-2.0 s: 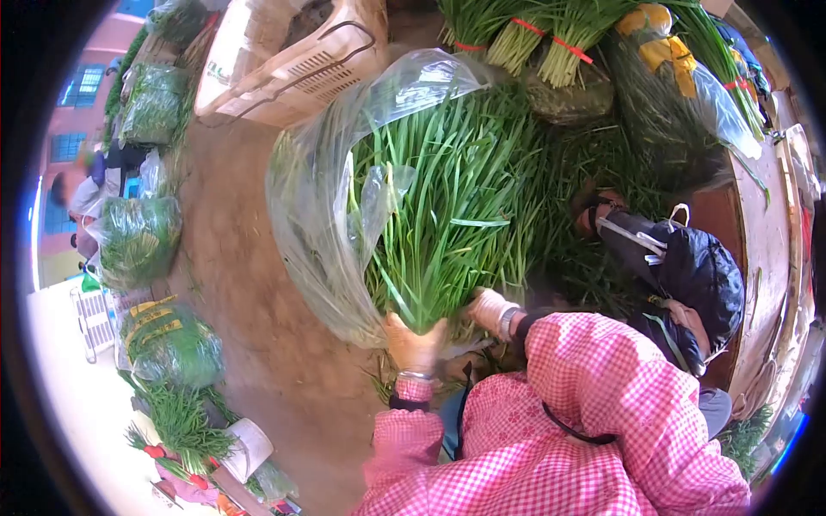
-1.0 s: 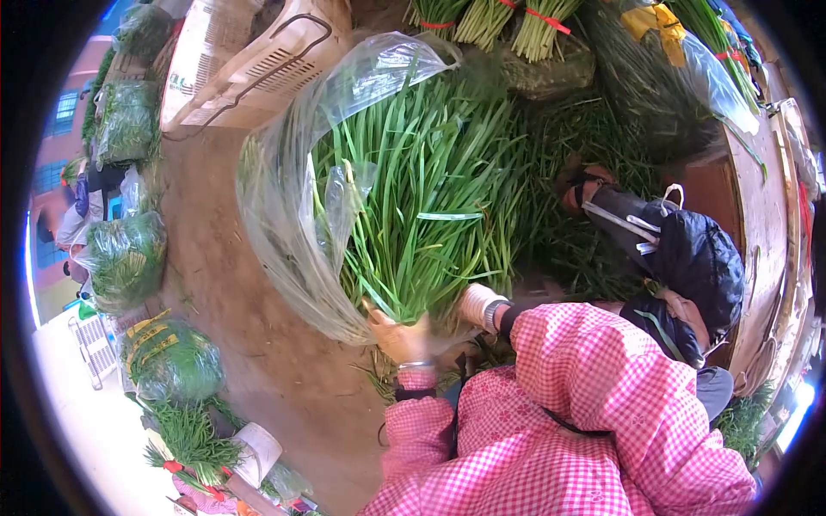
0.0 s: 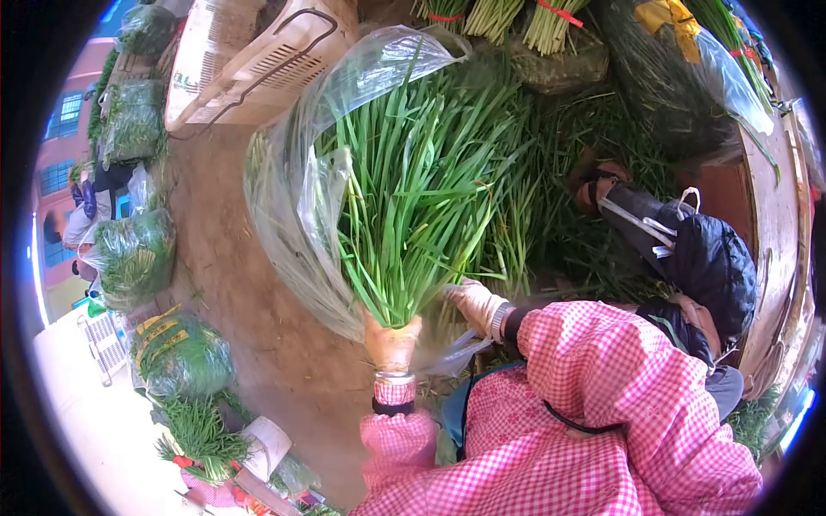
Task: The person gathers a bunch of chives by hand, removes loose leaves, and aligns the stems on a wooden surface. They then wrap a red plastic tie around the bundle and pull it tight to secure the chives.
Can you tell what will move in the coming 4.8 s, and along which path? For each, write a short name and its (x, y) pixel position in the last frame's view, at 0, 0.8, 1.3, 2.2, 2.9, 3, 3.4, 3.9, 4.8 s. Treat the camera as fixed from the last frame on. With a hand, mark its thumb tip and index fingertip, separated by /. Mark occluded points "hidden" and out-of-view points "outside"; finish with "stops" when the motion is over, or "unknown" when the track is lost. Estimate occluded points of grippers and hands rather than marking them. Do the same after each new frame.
bunch of green chives: (403, 226) (417, 229) (430, 239) (433, 240) (435, 240) (439, 239) (440, 234) (444, 238) (434, 242)
left hand: (414, 314)/(371, 293) (440, 317)/(403, 289) (396, 325)/(377, 303) (396, 337)/(394, 343) (387, 360)/(390, 363) (366, 362)/(376, 364) (425, 334)/(422, 322) (442, 320)/(458, 314) (413, 336)/(439, 344)
right hand: (440, 293)/(431, 289) (415, 310)/(418, 301) (429, 288)/(446, 273) (432, 286)/(433, 272) (432, 283)/(432, 268) (439, 283)/(444, 272) (436, 281)/(437, 276) (435, 299)/(440, 274) (448, 306)/(448, 301)

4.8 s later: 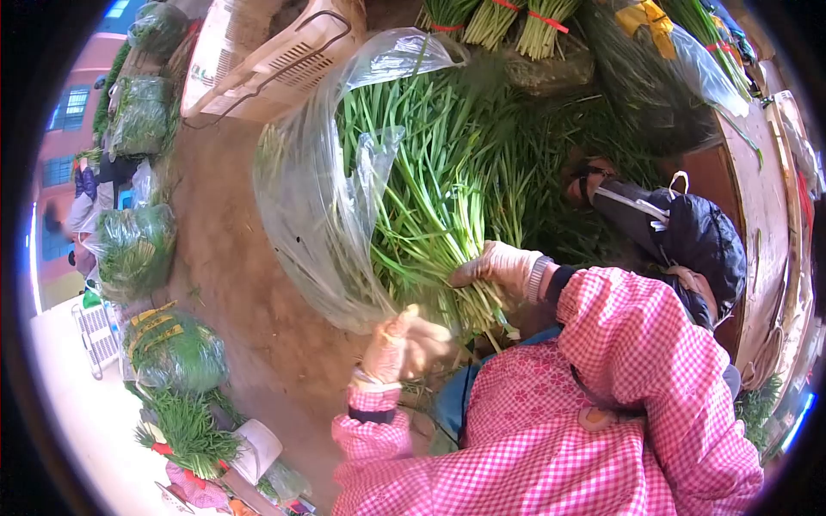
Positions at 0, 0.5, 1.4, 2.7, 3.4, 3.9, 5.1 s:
bunch of green chives: (439, 219) (452, 209) (459, 213) (468, 186) (667, 156) (705, 198) hidden
left hand: (417, 308)/(441, 322) (428, 249)/(470, 246) (447, 261)/(476, 248) (484, 266)/(495, 244) (483, 254)/(495, 233) (502, 259)/(506, 231) unknown
right hand: (452, 279)/(451, 279) (450, 291)/(450, 260) (450, 286)/(447, 257) (508, 283)/(486, 274) (776, 291)/(732, 229) (776, 371)/(756, 287) unknown

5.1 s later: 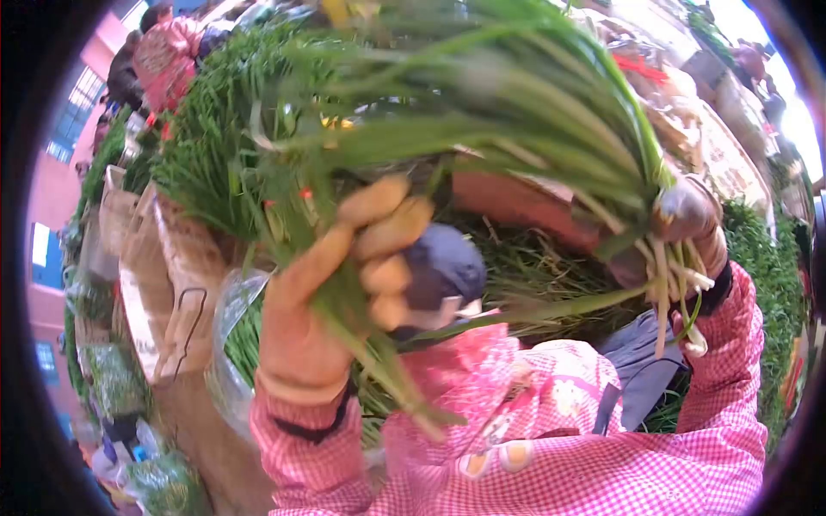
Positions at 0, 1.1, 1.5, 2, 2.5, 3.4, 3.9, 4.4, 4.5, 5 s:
bunch of green chives: (516, 110) (551, 197) (563, 213) (626, 135) (708, 72) (692, 57) (687, 80) (713, 84) (723, 88) (728, 127)
left hand: (324, 231)/(386, 194) (508, 207)/(546, 210) (533, 213)/(562, 209) (594, 186)/(593, 178) (706, 16)/(685, 0) (720, 89)/(704, 59) (746, 76)/(706, 43) (726, 62)/(681, 27) (720, 42)/(679, 17) (758, 118)/(742, 73)
right hand: (633, 267)/(593, 212) (564, 314)/(566, 273) (630, 191)/(607, 196) (665, 113)/(645, 93) unknown

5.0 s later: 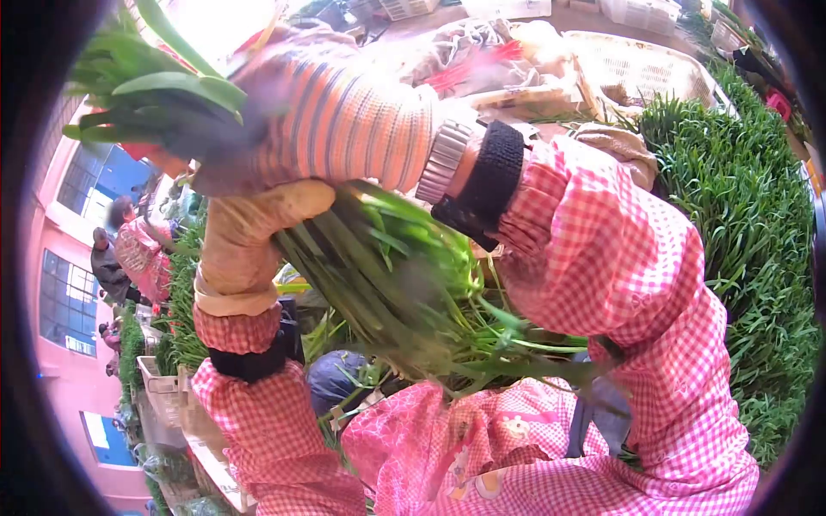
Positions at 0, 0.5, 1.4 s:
bunch of green chives: (329, 226) (270, 289) (261, 379)
left hand: (316, 190)/(310, 128) (122, 213)/(153, 214) (67, 240)/(86, 273)
right hand: (239, 175)/(233, 120) (430, 378)/(403, 355) (343, 360)/(314, 347)

